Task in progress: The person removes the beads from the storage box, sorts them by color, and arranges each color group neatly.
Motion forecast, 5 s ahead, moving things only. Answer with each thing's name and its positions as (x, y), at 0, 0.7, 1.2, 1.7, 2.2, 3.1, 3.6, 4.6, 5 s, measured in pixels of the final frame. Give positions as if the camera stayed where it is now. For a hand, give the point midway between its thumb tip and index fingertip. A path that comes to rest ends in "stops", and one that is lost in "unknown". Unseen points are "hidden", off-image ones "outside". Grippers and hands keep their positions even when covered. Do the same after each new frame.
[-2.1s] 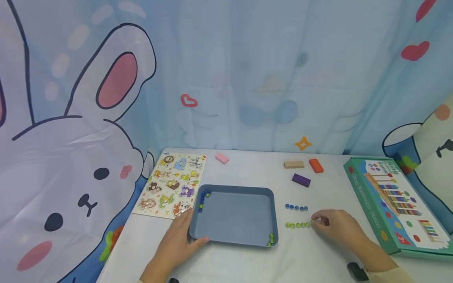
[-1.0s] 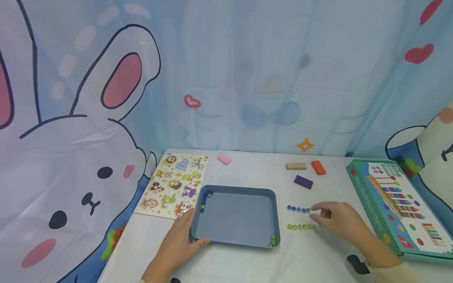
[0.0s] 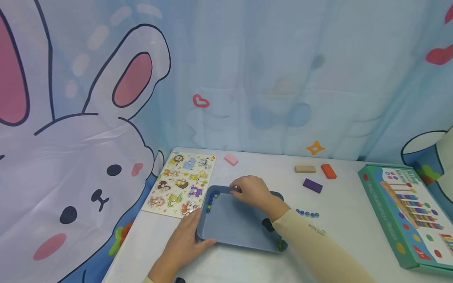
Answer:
green bead: (216, 197) hidden hidden (220, 197) (236, 188) (301, 200) (322, 217) (329, 231) (329, 232)
right hand: (238, 191) (222, 196) (222, 199) (225, 199) (242, 189) (307, 205) (327, 221) (334, 234) (334, 227)

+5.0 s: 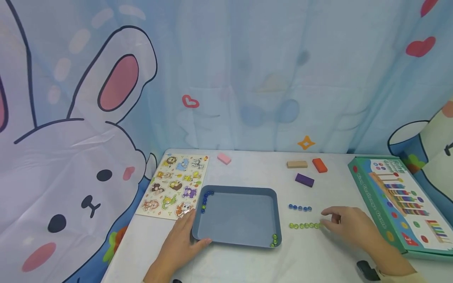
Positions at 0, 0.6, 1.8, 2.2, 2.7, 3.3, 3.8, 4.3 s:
blue bead: (203, 211) (203, 211) hidden (203, 210) (205, 210) (231, 197) (269, 189) (303, 192)
right hand: (326, 220) (264, 198) (209, 211) (209, 214) (211, 212) (238, 199) (276, 192) (310, 196)

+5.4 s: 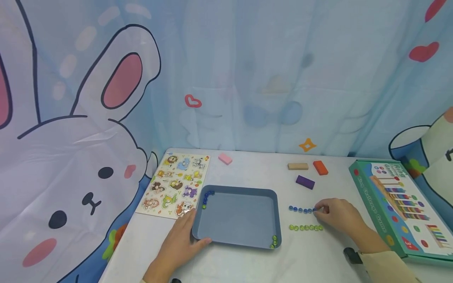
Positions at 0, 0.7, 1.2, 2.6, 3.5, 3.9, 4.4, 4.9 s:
green bead: (204, 207) (204, 207) (204, 207) (204, 206) (232, 190) (262, 190) (302, 200) (323, 217)
right hand: (322, 213) (312, 191) (260, 184) (209, 209) (237, 193) (268, 194) (308, 203) (327, 220)

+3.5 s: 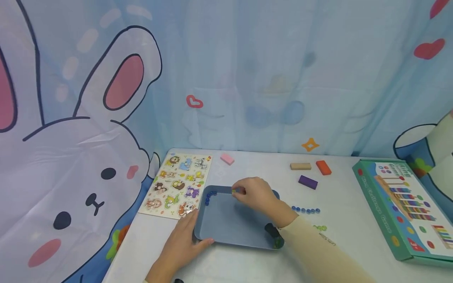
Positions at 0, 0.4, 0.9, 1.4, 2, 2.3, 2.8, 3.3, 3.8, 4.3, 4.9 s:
green bead: (234, 190) (264, 191) (305, 200) (327, 217) (329, 226) stops
right hand: (239, 193) (270, 194) (311, 204) (331, 221) (335, 228) (333, 231) (328, 216) (274, 198) (228, 196) (215, 200) (213, 206)

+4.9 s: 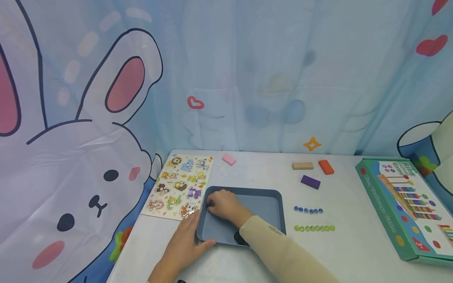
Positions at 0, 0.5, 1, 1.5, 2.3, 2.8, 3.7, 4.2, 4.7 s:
blue bead: (210, 204) (214, 195) (235, 185) (261, 183) (305, 190) (324, 202) (326, 209) stops
right hand: (215, 207) (221, 195) (241, 186) (267, 187) (311, 194) (329, 206) (331, 209) (303, 192) (254, 187)

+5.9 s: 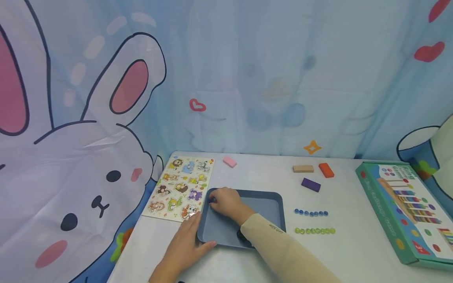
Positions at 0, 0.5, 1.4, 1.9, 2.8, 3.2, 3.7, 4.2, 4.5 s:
blue bead: (211, 201) (211, 203) (235, 191) (269, 187) (323, 202) (330, 209) (330, 212) stops
right hand: (217, 202) (216, 206) (241, 192) (275, 190) (328, 205) (336, 211) (337, 216) (336, 213) (334, 198)

